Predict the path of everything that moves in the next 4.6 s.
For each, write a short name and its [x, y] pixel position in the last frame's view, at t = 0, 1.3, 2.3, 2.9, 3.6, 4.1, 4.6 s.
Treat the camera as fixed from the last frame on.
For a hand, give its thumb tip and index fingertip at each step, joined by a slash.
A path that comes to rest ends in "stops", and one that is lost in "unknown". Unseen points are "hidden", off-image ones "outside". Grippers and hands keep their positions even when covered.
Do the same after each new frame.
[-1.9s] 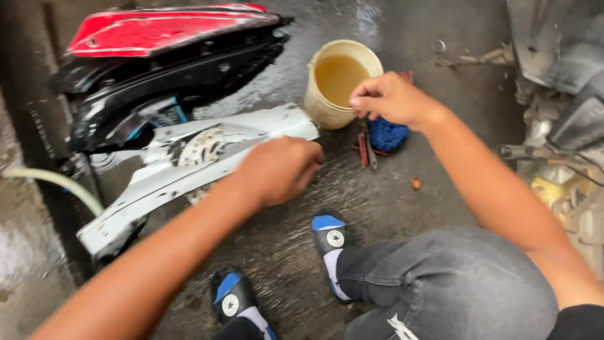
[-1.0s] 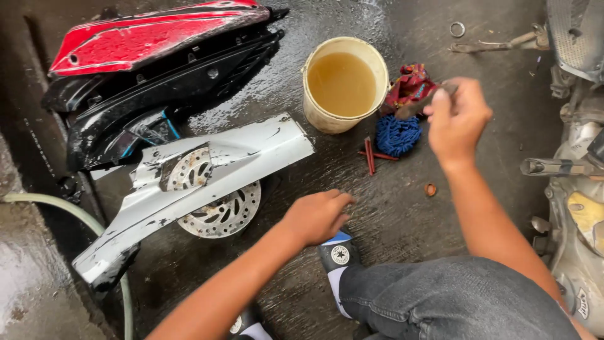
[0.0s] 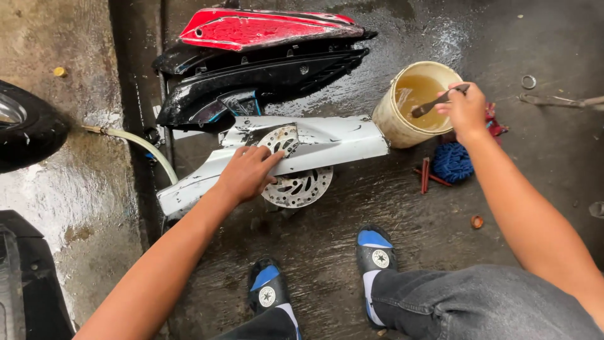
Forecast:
silver motorcycle fairing panel: [274, 163] [259, 160] [259, 160] [258, 155] stops
small dark-handled brush: [439, 101] [311, 108] [332, 123] [330, 111] [313, 86] [343, 82] [378, 98]
left hand: [272, 179]/[281, 151] [290, 166]/[284, 153] [291, 167]/[283, 155] [279, 160]/[277, 159] [277, 165]/[277, 157] [277, 165]/[277, 156] [285, 163]/[278, 157]
right hand: [454, 94]/[452, 86] [312, 112]/[310, 104] [326, 121]/[332, 120] [326, 114]/[325, 111] [312, 89]/[316, 88] [341, 84]/[345, 85] [376, 98]/[382, 102]

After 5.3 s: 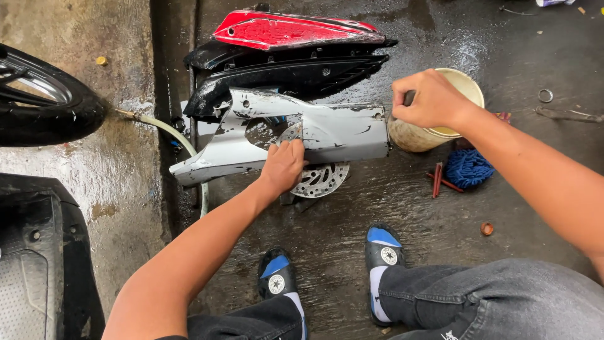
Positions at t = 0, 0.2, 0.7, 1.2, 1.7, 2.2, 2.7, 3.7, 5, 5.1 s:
silver motorcycle fairing panel: [282, 146] [283, 146] [282, 147] [283, 147] [285, 147] [280, 151] [281, 153] [276, 153] [280, 158] [280, 159]
small dark-handled brush: [403, 104] [394, 103] [387, 103] [341, 112] [347, 118] [351, 112] [345, 130] [337, 145] [342, 145] [366, 135]
left hand: [307, 161]/[298, 150] [308, 160]/[298, 150] [308, 159]/[298, 151] [309, 159]/[299, 149] [311, 159]/[300, 149] [310, 154]/[298, 134] [311, 155]/[296, 125] [310, 157]/[299, 121] [313, 165]/[300, 128] [314, 166]/[301, 129]
right hand: [394, 110]/[398, 111] [387, 110]/[394, 109] [387, 111]/[391, 111] [338, 117]/[343, 119] [343, 122]/[349, 123] [349, 114]/[351, 115] [342, 136]/[342, 135] [337, 154]/[337, 148] [345, 149]/[341, 147] [369, 136]/[368, 139]

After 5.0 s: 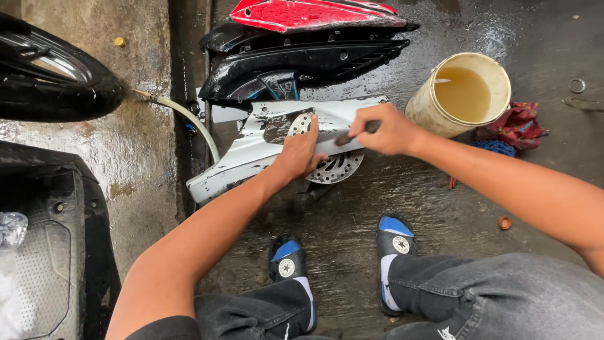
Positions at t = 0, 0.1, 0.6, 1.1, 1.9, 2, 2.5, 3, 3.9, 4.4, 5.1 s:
small dark-handled brush: [357, 133] [383, 123] [360, 133] [362, 142] [384, 129] [383, 131] [409, 122] [422, 98] [406, 87] [385, 84] [364, 83]
right hand: [360, 138]/[355, 135] [385, 124]/[384, 127] [363, 138]/[361, 137] [364, 147]/[362, 148] [384, 137]/[385, 135] [382, 138]/[384, 135] [405, 125]/[409, 127] [420, 98]/[424, 99] [404, 84]/[406, 84] [379, 82]/[385, 83] [359, 79]/[360, 79]

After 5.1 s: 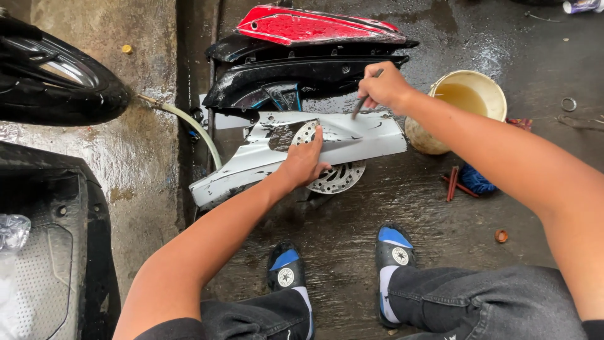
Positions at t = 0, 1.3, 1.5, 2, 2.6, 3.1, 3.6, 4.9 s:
silver motorcycle fairing panel: [298, 154] [298, 154] [298, 154] [300, 153] [299, 153] [298, 156] [300, 154] [323, 130]
small dark-handled brush: [366, 94] [354, 109] [363, 110] [362, 136] [359, 162] [385, 150] [391, 141] [464, 111]
left hand: [330, 164]/[318, 127] [330, 164]/[318, 127] [331, 163]/[319, 127] [332, 163]/[321, 127] [330, 165]/[323, 129] [321, 167]/[321, 129] [320, 166]/[322, 126] [346, 107]/[319, 126]
right hand: [361, 90]/[362, 90] [352, 106]/[356, 106] [361, 107]/[364, 108] [362, 142]/[364, 144] [360, 168]/[360, 175] [384, 158]/[386, 164] [392, 145]/[393, 151] [460, 111]/[458, 107]

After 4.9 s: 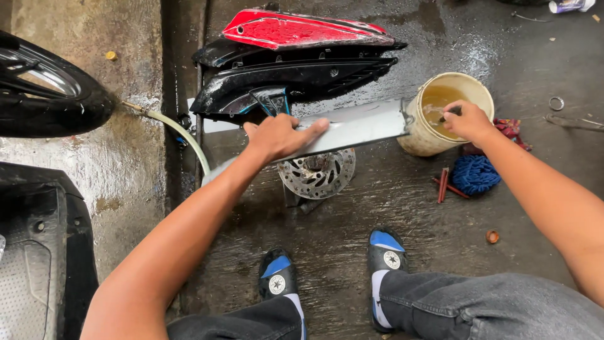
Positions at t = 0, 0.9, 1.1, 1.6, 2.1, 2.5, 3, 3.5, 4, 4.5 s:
small dark-handled brush: [450, 114] [450, 109] [451, 95] [363, 135] [355, 135] [358, 124] [339, 175] [348, 170] [358, 164] [364, 160]
left hand: [325, 119]/[301, 137] [290, 182]/[297, 158] [287, 181]/[295, 156] [307, 192]/[308, 169] [312, 192]/[284, 139] [311, 183]/[287, 136] [308, 178]/[303, 164] [309, 179]/[308, 163] [307, 179]/[313, 156] [307, 180]/[318, 145]
right hand: [446, 115]/[444, 111] [455, 102]/[455, 99] [454, 94]/[454, 83] [362, 139]/[355, 133] [359, 141]/[349, 137] [361, 130]/[350, 127] [347, 182]/[335, 181] [353, 176]/[341, 175] [362, 172]/[354, 169] [368, 165]/[359, 163]

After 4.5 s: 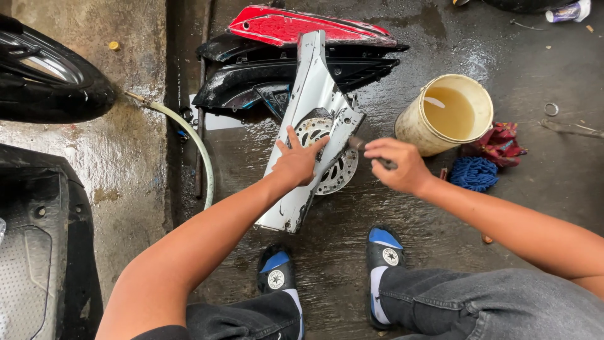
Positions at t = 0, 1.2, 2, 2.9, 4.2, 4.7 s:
silver motorcycle fairing panel: [300, 135] [301, 135] [302, 136] [302, 136] [319, 141] [314, 144]
small dark-handled brush: [372, 153] [369, 126] [362, 126] [362, 164] [467, 90] [352, 148]
left hand: [314, 172]/[325, 138] [314, 173]/[324, 139] [315, 173]/[325, 140] [314, 173]/[313, 152] [311, 196]/[317, 133] [319, 193]/[309, 133]
right hand: [375, 158]/[366, 156] [373, 132]/[367, 128] [365, 130]/[356, 129] [366, 169]/[358, 168] [469, 94]/[465, 88] [355, 154]/[347, 149]

